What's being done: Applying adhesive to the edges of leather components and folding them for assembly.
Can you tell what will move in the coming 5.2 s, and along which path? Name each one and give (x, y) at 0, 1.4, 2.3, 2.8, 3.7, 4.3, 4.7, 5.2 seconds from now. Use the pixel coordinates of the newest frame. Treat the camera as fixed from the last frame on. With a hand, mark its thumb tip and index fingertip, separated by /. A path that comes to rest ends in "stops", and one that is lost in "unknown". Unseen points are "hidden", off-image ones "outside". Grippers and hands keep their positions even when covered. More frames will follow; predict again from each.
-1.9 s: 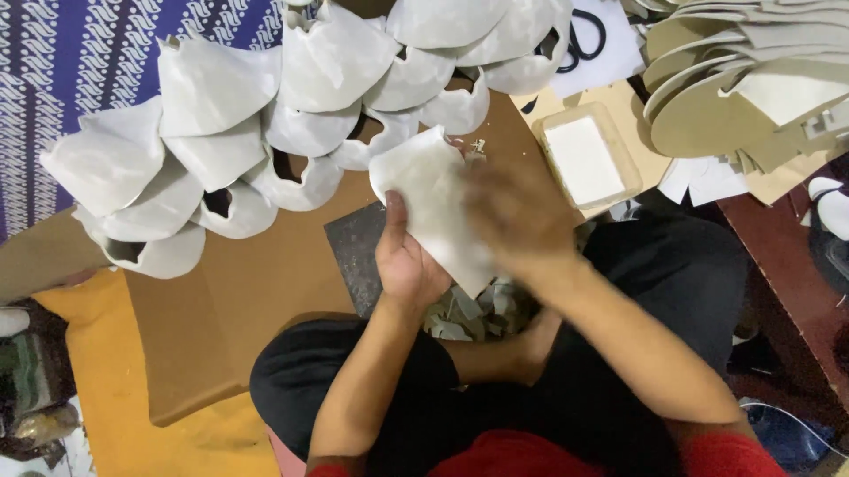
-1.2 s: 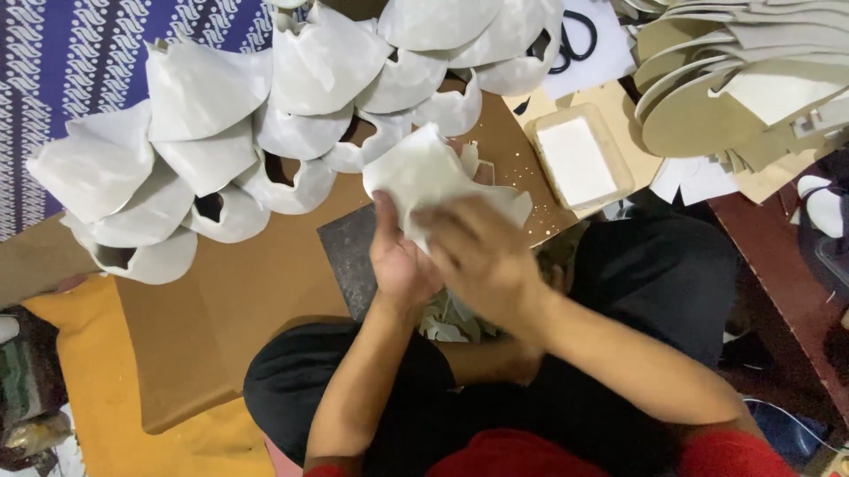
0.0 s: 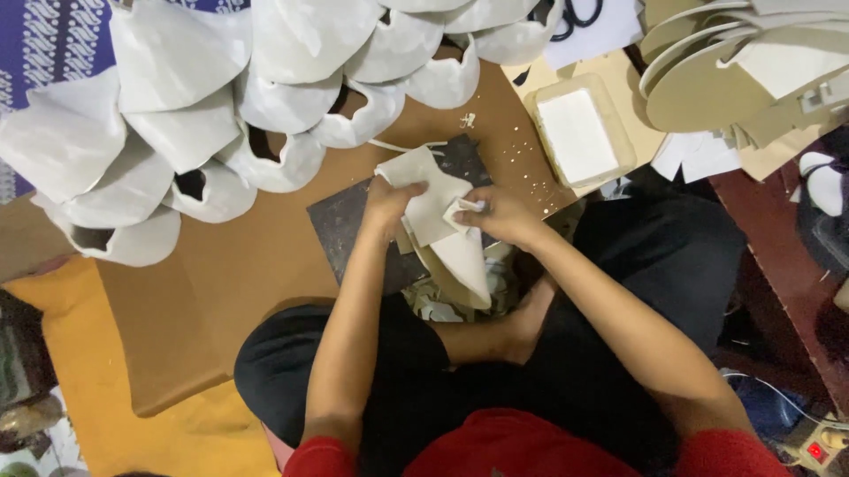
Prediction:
white leather shoe upper: (435, 215) (427, 211) (419, 197) (418, 202) (424, 213) (425, 214) (422, 219) (417, 209)
small folded glue sponge: (464, 209) (564, 160) (400, 210) (414, 217) (435, 188) (408, 162) (395, 203) (400, 210)
left hand: (430, 176)/(399, 169) (419, 222)/(404, 182) (405, 240)/(382, 178) (410, 247)/(381, 179) (410, 247)/(382, 176) (415, 250)/(376, 176) (414, 248)/(376, 171) (408, 247)/(376, 173)
right hand: (453, 215)/(460, 206) (565, 171)/(575, 164) (400, 212)/(408, 205) (412, 226)/(418, 218) (436, 189)/(437, 182) (409, 161)/(409, 152) (400, 208)/(392, 202) (404, 216)/(400, 210)

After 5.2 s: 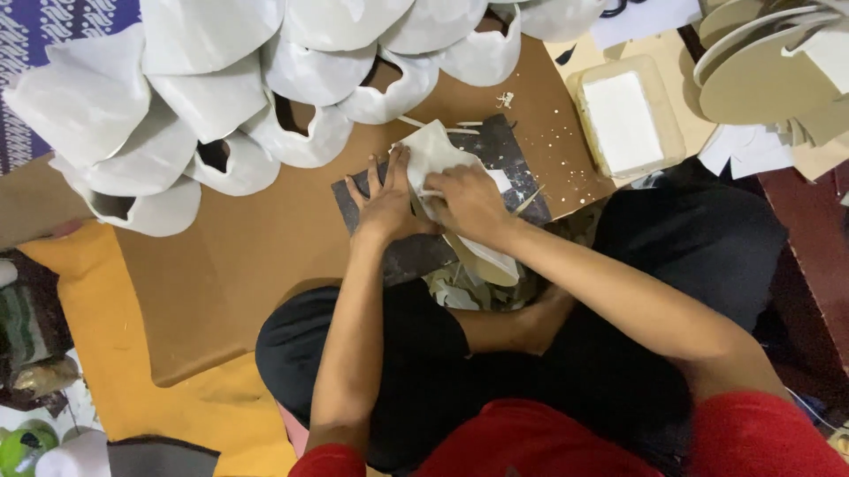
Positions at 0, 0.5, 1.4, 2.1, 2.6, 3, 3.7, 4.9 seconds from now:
white leather shoe upper: (448, 192) (456, 203) (456, 197) (449, 201) (453, 198) (456, 195) (443, 171) (457, 198)
small folded glue sponge: (428, 192) (433, 138) (470, 162) (427, 146) (448, 130) (490, 169) (495, 150) (467, 172)
left hand: (437, 232)/(407, 151) (445, 232)/(405, 151) (448, 233)/(406, 151) (421, 191)/(395, 144) (427, 198)/(408, 140) (429, 199)/(398, 137) (349, 131)/(390, 129) (340, 129)/(353, 111)
right hand: (433, 198)/(429, 191) (429, 139)/(431, 133) (474, 165)/(477, 160) (420, 151)/(425, 140) (438, 135)/(444, 122) (483, 176)/(492, 170) (490, 151)/(478, 131) (501, 156)/(477, 148)

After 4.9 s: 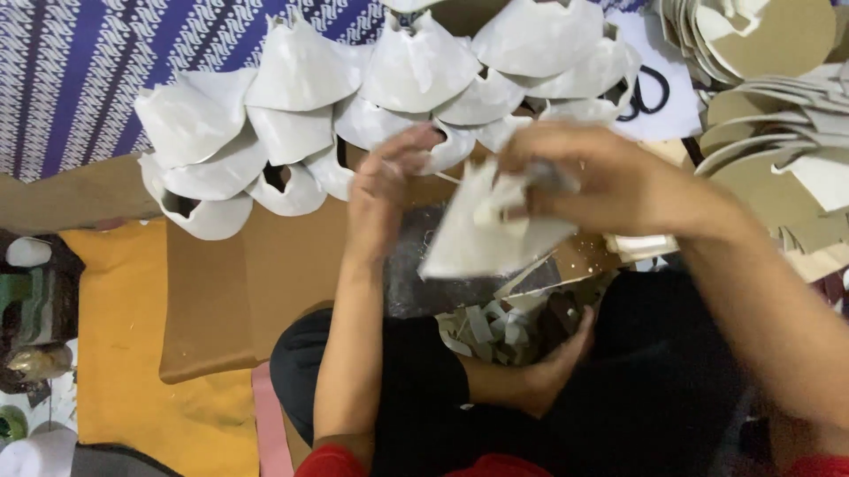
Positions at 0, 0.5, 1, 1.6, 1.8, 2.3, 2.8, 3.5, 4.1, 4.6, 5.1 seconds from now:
white leather shoe upper: (488, 228) (316, 26) (333, 30) (351, 34) stops
white leather shoe upper: (769, 33) (769, 33) (769, 33) (769, 33) (769, 33) (769, 33) (769, 33) outside (532, 150) (484, 244) (534, 220)
small folded glue sponge: (501, 205) (354, 14) (451, 121) (525, 204) (518, 222) stops
left hand: (403, 162)/(416, 151) (431, 174)/(448, 189) (439, 182)/(446, 192) (456, 193)/(455, 194) (464, 199)/(462, 200) (474, 201)/(473, 197) (470, 195)/(468, 194) (460, 194)/(459, 194) (421, 172)/(442, 148) (437, 203)/(463, 199) (512, 215)/(508, 167)
right hand: (529, 198)/(512, 188) (368, 5)/(357, 5) unknown

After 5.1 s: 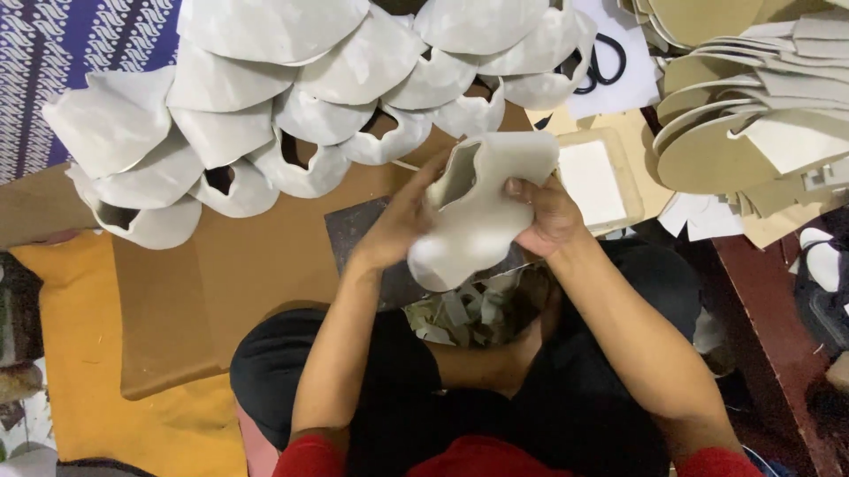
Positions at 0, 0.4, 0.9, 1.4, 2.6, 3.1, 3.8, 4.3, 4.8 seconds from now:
white leather shoe upper: (480, 205) (454, 212) (423, 261) (422, 267) (440, 233) (449, 209) (450, 229) stops
small folded glue sponge: (479, 202) (479, 202) (479, 202) (479, 202) (475, 203) (507, 159) (470, 183) (481, 186) (471, 191)
left hand: (455, 202)/(453, 151) (447, 218)/(424, 182) (444, 230)/(441, 210) (453, 235)/(450, 228) (437, 217)/(408, 208) (456, 200)/(416, 187) (479, 198)/(463, 184) (440, 189)/(453, 190) (460, 201)/(450, 183)
right hand: (505, 186)/(498, 149) (511, 184)/(520, 167) (469, 259)/(472, 235) (452, 265)/(452, 225) (468, 193)/(484, 169) (505, 160)/(517, 140) (465, 199)/(475, 175) (502, 175)/(503, 170) (481, 190)/(481, 183)

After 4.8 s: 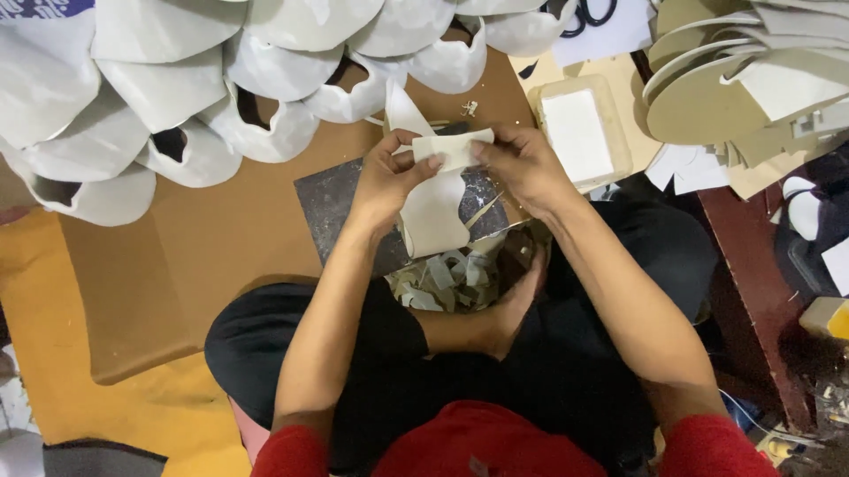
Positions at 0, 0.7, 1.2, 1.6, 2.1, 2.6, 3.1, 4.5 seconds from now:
white leather shoe upper: (430, 196) (430, 196) (430, 196) (430, 196) (432, 182) (424, 180) (439, 179) (419, 176)
small folded glue sponge: (452, 150) (450, 147) (451, 150) (464, 166) (591, 118) (578, 121) (566, 151) (422, 201)
left hand: (440, 161)/(429, 142) (435, 146)/(428, 132) (460, 159)/(444, 146) (457, 158)/(444, 152) (420, 157)/(389, 163) (423, 164)/(403, 157) (410, 180)/(410, 180) (442, 235)/(403, 183)
right hand: (463, 148)/(463, 141) (462, 149)/(449, 131) (453, 152)/(454, 141) (469, 177)/(474, 156) (594, 119)/(604, 110) (590, 125)/(591, 118) (568, 157)/(577, 145) (418, 205)/(417, 193)

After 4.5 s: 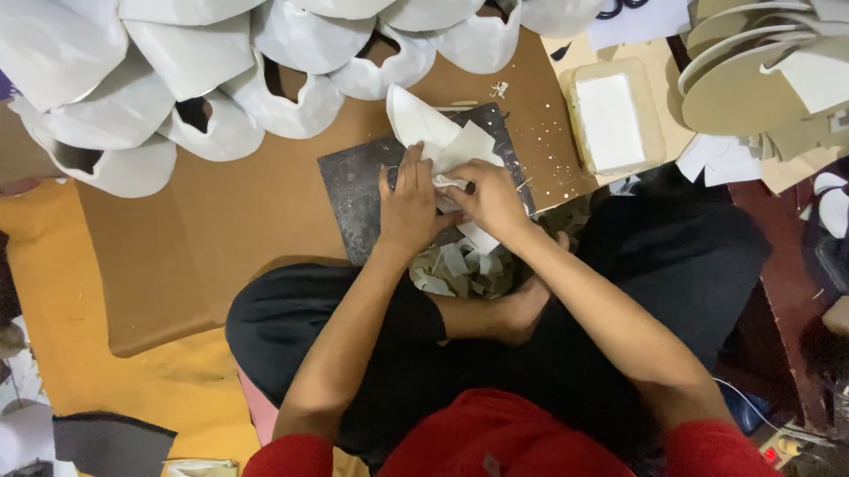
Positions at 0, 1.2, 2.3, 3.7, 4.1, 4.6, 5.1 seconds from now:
white leather shoe upper: (451, 156) (455, 167) (458, 167) (435, 151) (427, 143) (423, 138) (430, 148)
small folded glue sponge: (451, 183) (495, 172) (515, 223) (492, 168) (466, 166) (453, 126) (450, 74)
left hand: (466, 220)/(429, 165) (469, 227)/(434, 179) (449, 175)/(411, 157) (461, 217)/(430, 170) (459, 212)/(420, 163) (461, 219)/(424, 152) (456, 204)/(428, 147)
right hand: (445, 187)/(445, 175) (489, 175)/(488, 167) (517, 220)/(526, 212) (496, 173)/(486, 165) (470, 172)/(467, 165) (455, 128)/(456, 123) (460, 82)/(457, 84)

